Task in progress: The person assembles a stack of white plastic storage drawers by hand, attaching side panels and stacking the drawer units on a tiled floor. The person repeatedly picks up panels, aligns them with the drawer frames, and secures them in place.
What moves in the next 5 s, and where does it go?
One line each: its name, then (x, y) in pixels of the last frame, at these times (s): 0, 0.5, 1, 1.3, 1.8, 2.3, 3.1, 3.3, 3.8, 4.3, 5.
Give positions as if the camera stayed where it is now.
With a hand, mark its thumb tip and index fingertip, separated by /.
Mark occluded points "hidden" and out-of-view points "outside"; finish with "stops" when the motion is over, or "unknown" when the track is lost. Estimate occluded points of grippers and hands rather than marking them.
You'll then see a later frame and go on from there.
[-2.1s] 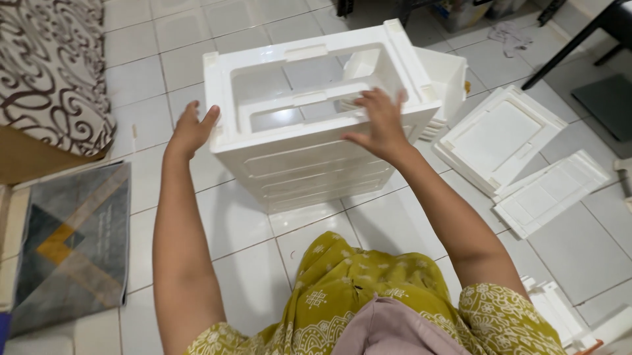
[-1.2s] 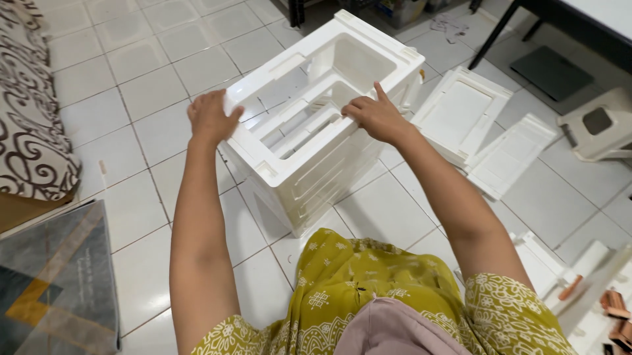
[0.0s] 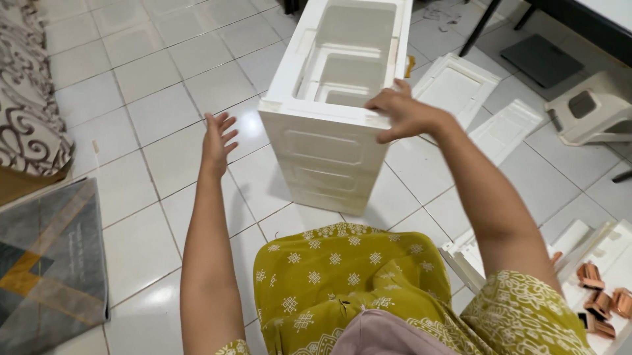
white plastic drawer cabinet frame: (336, 104) (399, 118) (419, 123) (432, 123) (414, 99) (408, 103) (414, 98) (416, 99) (413, 96) (408, 101) (406, 98)
left hand: (207, 114)/(225, 114) (312, 75)/(313, 86) (365, 70)/(371, 77) (387, 75)/(390, 75) (368, 75)/(367, 69) (367, 96)/(366, 92) (331, 63)/(327, 54) (332, 66)/(326, 53) (328, 69)/(310, 56) (320, 126)/(309, 118) (319, 128)/(310, 125)
right hand: (382, 141)/(368, 109) (494, 145)/(464, 121) (564, 141)/(527, 132) (562, 119)/(569, 131) (507, 98)/(548, 81) (487, 87)/(521, 63) (432, 69)/(454, 52) (455, 78)/(486, 59) (517, 94)/(542, 92) (486, 149)/(499, 143) (474, 144)/(481, 148)

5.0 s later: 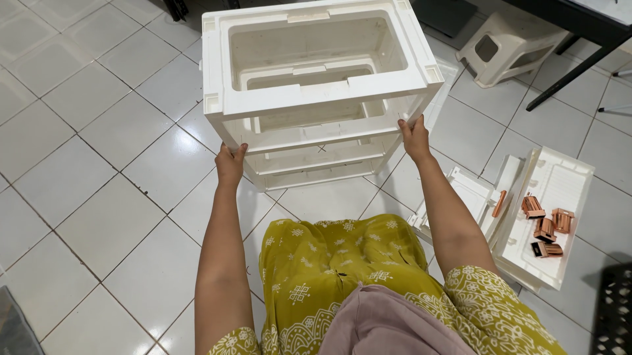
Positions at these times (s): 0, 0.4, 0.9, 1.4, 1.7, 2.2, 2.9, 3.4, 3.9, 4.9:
short white plastic side panel: (462, 200) (462, 200) (462, 200) (462, 200) (462, 193) (516, 119) (459, 128) outside outside (424, 11)
left hand: (246, 145)/(236, 143) (246, 136)/(199, 132) (350, 146)/(347, 129) (416, 156)/(426, 150) (412, 155)/(419, 151) (447, 178)/(442, 144) (392, 112)/(393, 103) (333, 35)/(336, 32) (367, 67)/(369, 60) (375, 84)/(374, 71)
right hand: (400, 120)/(408, 121) (408, 124)/(429, 108) (487, 165)/(504, 165) (456, 223)/(461, 234) (456, 228)/(461, 237) (477, 177)/(479, 173) (510, 168)/(497, 152) (484, 71)/(497, 61) (454, 58)/(475, 53) (421, 86)/(443, 76)

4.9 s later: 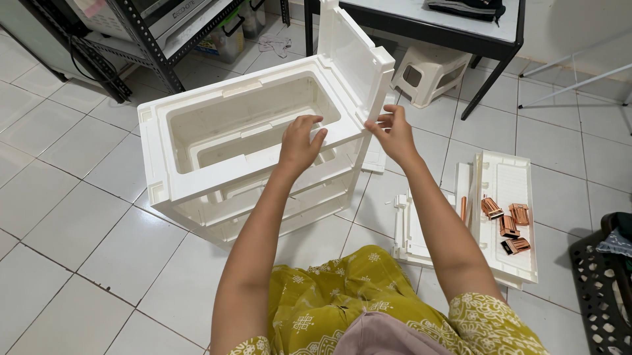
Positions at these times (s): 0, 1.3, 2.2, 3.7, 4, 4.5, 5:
short white plastic side panel: (354, 61) (336, 80) stops
short white plastic side panel: (415, 227) (417, 211) (321, 76) (120, 140) (132, 151) (121, 140) (64, 151)
left hand: (324, 131)/(321, 119) (382, 184)/(384, 179) (315, 139)/(301, 127) (146, 192)/(114, 193) (158, 198)/(117, 197) (157, 191)/(123, 172) (21, 199)/(58, 154)
right hand: (368, 123)/(385, 110) (432, 233)/(435, 242) (334, 137)/(338, 137) (135, 104)/(131, 95) (141, 112)/(137, 101) (58, 239)/(21, 205) outside

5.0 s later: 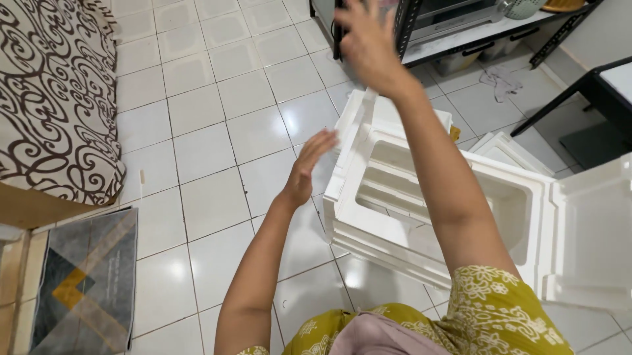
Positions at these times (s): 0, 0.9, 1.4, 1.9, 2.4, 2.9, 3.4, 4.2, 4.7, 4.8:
short white plastic side panel: (595, 237) (595, 237) (595, 237) (595, 237) (595, 237) (571, 203) (585, 190) stops
short white plastic side panel: (348, 153) (347, 143) (343, 128) stops
left hand: (307, 173)/(334, 143) (336, 129)/(354, 137) (476, 174)/(478, 155) (487, 194)/(486, 183) (472, 203)/(473, 195) (453, 210)/(454, 203) (461, 194)/(460, 188) (482, 222)/(488, 223) (444, 231)/(446, 219) (444, 233)/(444, 223)
right hand: (344, 42)/(339, 18) (420, 94)/(423, 90) (622, 97)/outside (565, 125)/(578, 106) outside (568, 187)/(588, 160) outside/(627, 234) (510, 268)/(504, 272) (499, 262)/(495, 264) (496, 260)/(495, 261)

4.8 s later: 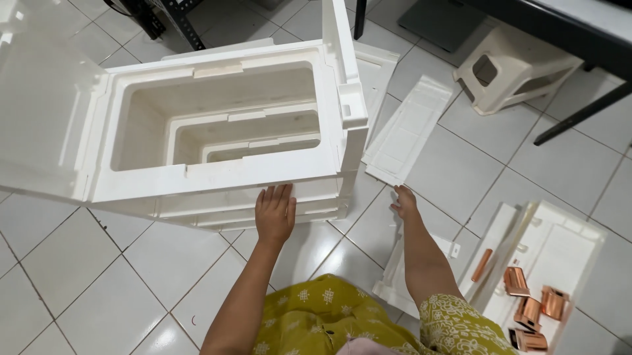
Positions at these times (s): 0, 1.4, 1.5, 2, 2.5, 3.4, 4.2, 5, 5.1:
long white plastic back panel: (409, 130) (484, 47) (508, 15) outside outside (238, 62) (236, 65) (220, 71) (221, 70)
left hand: (293, 197)/(289, 185) (287, 211)/(288, 195) (278, 237)/(282, 217) (131, 267)/(155, 234) outside (132, 68)/(138, 63) (143, 74)/(150, 68) (104, 74)/(122, 76) (102, 74)/(124, 81)
right hand: (394, 182)/(399, 183) (468, 131)/(471, 124) (509, 102)/(514, 90) outside outside (351, 18)/(348, 16) (334, 37)/(346, 32) (355, 15)/(366, 37) (360, 7)/(369, 35)

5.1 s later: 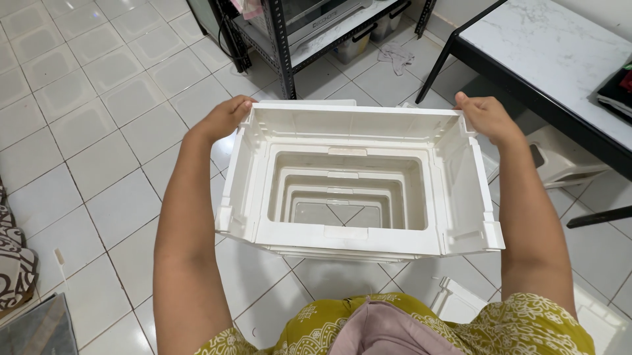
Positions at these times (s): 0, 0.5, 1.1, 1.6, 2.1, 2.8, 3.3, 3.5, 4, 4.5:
long white plastic back panel: (354, 122) (352, 116) (354, 117) (334, 67) stops
left hand: (249, 103)/(256, 108) (242, 92)/(250, 101) (260, 97)/(259, 86) (315, 145)/(306, 112) (348, 190)/(344, 160) (426, 245)/(432, 231) (428, 247)/(433, 234) (402, 235)/(405, 223) (377, 228)/(380, 215) (372, 213)/(377, 203)
right hand: (458, 94)/(454, 112) (488, 83)/(456, 104) (495, 92)/(458, 104) (511, 116)/(474, 111) (513, 199)/(486, 189) (590, 331)/(558, 306) (572, 311)/(546, 293) (521, 269)/(503, 259) (474, 233)/(462, 229) (444, 208)/(437, 210)

